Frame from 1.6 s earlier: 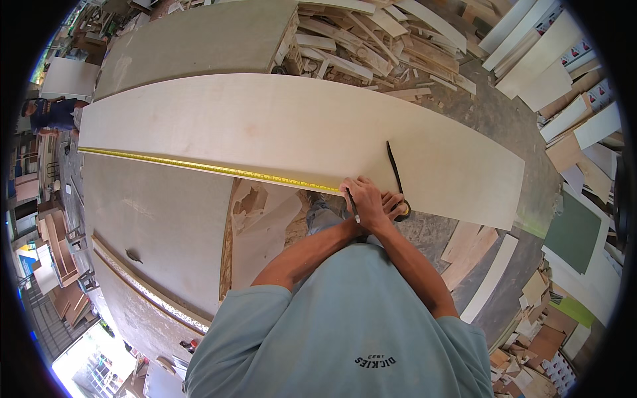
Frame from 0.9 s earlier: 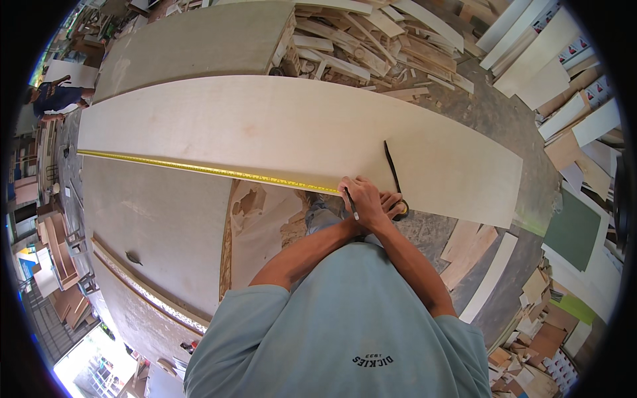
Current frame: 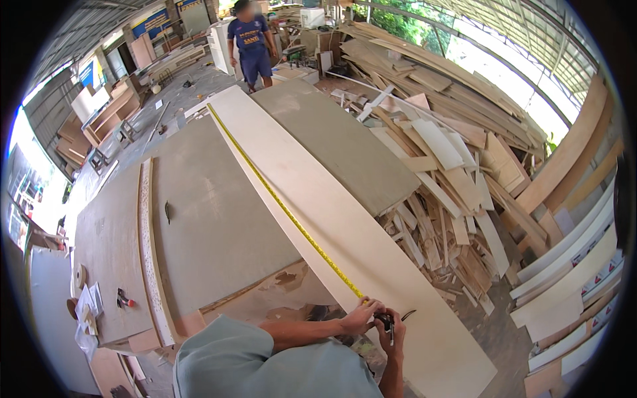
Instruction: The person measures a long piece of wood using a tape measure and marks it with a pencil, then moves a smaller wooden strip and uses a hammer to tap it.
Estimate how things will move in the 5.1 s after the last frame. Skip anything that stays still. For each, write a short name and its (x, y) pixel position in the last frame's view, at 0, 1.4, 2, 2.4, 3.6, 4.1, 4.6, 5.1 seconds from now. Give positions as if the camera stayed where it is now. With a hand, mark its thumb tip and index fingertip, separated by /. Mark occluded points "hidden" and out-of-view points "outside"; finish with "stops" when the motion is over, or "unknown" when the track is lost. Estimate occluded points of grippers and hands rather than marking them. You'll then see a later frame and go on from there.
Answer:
yellow tape measure with black case: (383, 319) (365, 317) (376, 343) (361, 344) (321, 283) stops
black pencil: (392, 333) (370, 339) (404, 381) (400, 391) outside outside outside outside
left hand: (377, 322)/(382, 311) (361, 292)/(367, 305) (381, 345)/(365, 345) (364, 347)/(356, 343) (327, 290)/(316, 282) stops
right hand: (377, 320)/(387, 311) (358, 318)/(370, 307) (416, 368)/(415, 360) (402, 380)/(392, 382) (423, 397)/(415, 397) (423, 396)/(416, 397) (423, 397)/outside outside

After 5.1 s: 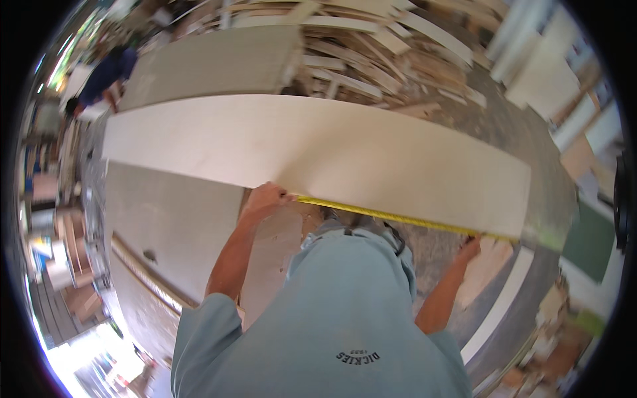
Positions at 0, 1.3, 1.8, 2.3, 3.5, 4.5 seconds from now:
yellow tape measure with black case: (287, 197) (308, 268) (302, 330) (302, 335) (303, 341) (278, 232)
black pencil: (468, 240) hidden (329, 238) (333, 251) (395, 257) (481, 240)
left hand: (295, 198)/(285, 197) (305, 290)/(301, 291) (295, 347)/(298, 347) (295, 349)/(299, 350) (300, 347)/(302, 345) (287, 232)/(279, 229)
right hand: (479, 231)/(469, 235) (385, 188)/(390, 179) (316, 243)/(324, 231) (320, 258)/(332, 247) (386, 261)/(389, 259) (477, 234)/(470, 238)

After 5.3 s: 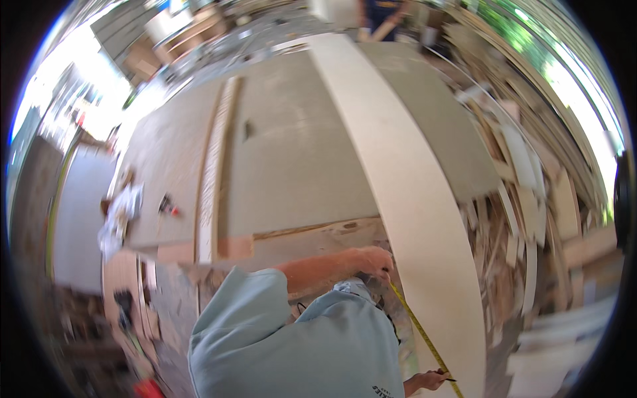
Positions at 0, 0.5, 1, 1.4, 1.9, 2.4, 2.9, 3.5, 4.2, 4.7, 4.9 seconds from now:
yellow tape measure with black case: (386, 275) (315, 304) (237, 277) (195, 257) (197, 275) (193, 266) (197, 267) (198, 268) (198, 268) (198, 266) (196, 261)
black pencil: (446, 378) (409, 277) (341, 298) (300, 286) (301, 271) (315, 284) (313, 287) (310, 291) hidden hidden hidden
left hand: (387, 281)/(387, 275) (320, 301)/(321, 301) (239, 265)/(244, 267) (192, 245)/(199, 247) (191, 263)/(198, 267) (186, 255)/(193, 259) (190, 254)/(197, 259) (192, 255)/(199, 260) (192, 255)/(199, 260) (191, 255)/(197, 258) (186, 250)/(194, 252)
right hand: (450, 374)/(443, 371) (401, 278)/(398, 284) (334, 296)/(335, 303) (293, 284)/(298, 292) (296, 274)/(301, 283) (313, 289)/(315, 296) (310, 299)/(318, 303) (305, 298)/(312, 303) (316, 305)/(327, 309) (312, 307)/(322, 313) (314, 308)/(322, 316)

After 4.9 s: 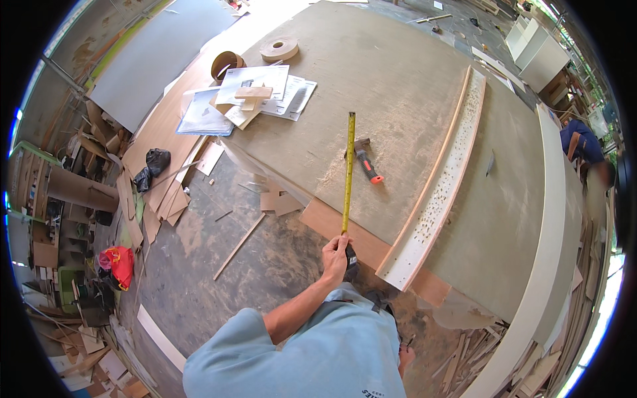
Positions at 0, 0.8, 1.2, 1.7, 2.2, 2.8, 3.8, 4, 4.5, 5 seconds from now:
yellow tape measure with black case: (350, 257) (457, 359) (456, 379) outside (477, 396) (484, 369) (473, 372) (466, 397) (485, 367) (510, 330)
black pencil: hidden (468, 362) (466, 377) hidden hidden hidden hidden hidden hidden hidden
left hand: (344, 233)/(351, 241) (469, 343)/(468, 348) (477, 351)/(475, 357) (493, 283)/(494, 288) (491, 215)/(492, 221) (510, 282)/(504, 290) (500, 323)/(495, 326) (514, 305)/(510, 309) (516, 277)/(515, 270) (497, 305)/(506, 285)
right hand: (403, 343)/(401, 350) (468, 355)/(468, 348) (459, 375)/(461, 368) (445, 397)/(448, 390) (465, 391)/(465, 384) (480, 363)/(480, 360) (469, 369)/(472, 367) (453, 394)/(459, 393) (485, 365)/(484, 365) (512, 324)/(510, 325)

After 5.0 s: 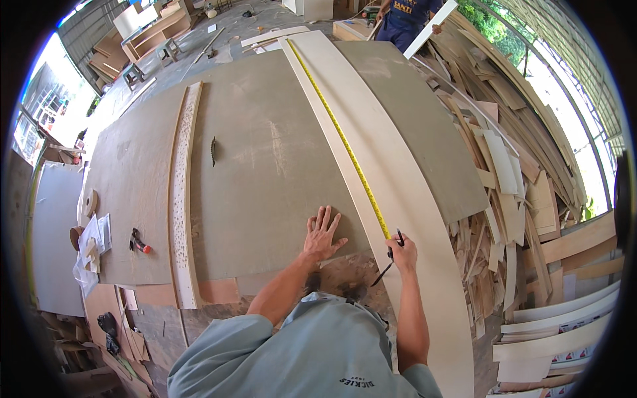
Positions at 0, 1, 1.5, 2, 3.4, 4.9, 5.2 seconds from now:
yellow tape measure with black case: (395, 247) (394, 273) (410, 354) (405, 362) (403, 361) (381, 281) (386, 278)
left hand: (345, 240)/(337, 214) (349, 240)/(340, 213) (364, 280)/(362, 264) (391, 304)/(386, 304) (391, 310)/(388, 308) (351, 160)/(353, 157) (375, 184)/(381, 189)
right hand: (387, 240)/(391, 241) (385, 271)/(394, 266) (402, 353)/(413, 347) (398, 363)/(410, 355) (398, 362)/(409, 354) (391, 298)/(398, 291) (391, 291)/(397, 285)

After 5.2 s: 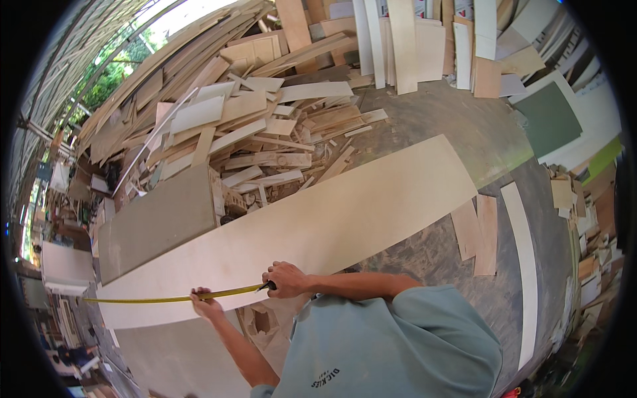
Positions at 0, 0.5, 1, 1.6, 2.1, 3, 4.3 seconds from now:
yellow tape measure with black case: (271, 286) (279, 257) (309, 270) (289, 279) (239, 296) (249, 305) (252, 305)
black pencil: hidden hidden (340, 242) (394, 237) (408, 234) (422, 233) (418, 234)
left hand: (190, 294)/(193, 288) (264, 247)/(276, 247) (315, 252)/(317, 262) (296, 276)/(291, 281) (244, 294)/(239, 296) (255, 302)/(250, 307) (257, 303)/(252, 305)
right hand: (273, 291)/(271, 282) (273, 265)/(281, 251) (331, 242)/(334, 239) (385, 235)/(383, 245) (399, 235)/(396, 245) (411, 235)/(412, 242) (408, 236)/(408, 244)

